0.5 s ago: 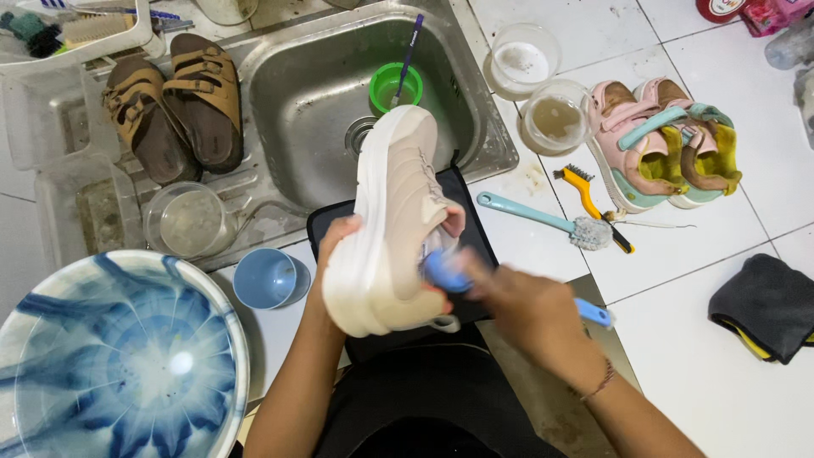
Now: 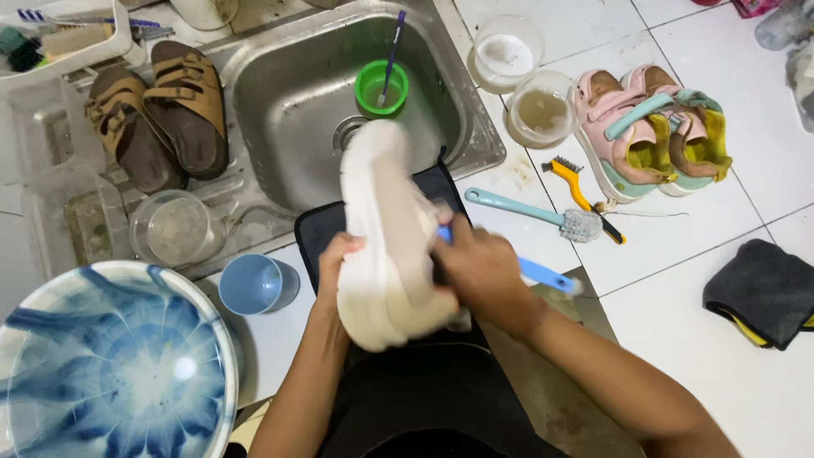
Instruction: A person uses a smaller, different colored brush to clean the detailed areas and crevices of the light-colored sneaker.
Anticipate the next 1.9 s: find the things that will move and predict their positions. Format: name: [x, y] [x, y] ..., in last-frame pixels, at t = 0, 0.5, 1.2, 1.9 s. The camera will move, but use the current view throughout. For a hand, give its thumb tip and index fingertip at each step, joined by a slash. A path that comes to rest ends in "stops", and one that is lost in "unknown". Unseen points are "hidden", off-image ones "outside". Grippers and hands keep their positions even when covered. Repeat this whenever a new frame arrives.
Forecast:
beige sneaker with white sole: [392, 239] [341, 222] [360, 233] [311, 229]
blue long-handled brush: [499, 258] [498, 269] [497, 224] [449, 291]
left hand: [366, 237]/[387, 221] [303, 240]/[308, 247] [325, 250]/[336, 187] [318, 277]/[341, 233]
right hand: [451, 253]/[425, 227] [483, 265]/[440, 244] [449, 275]/[442, 257] [437, 296]/[404, 285]

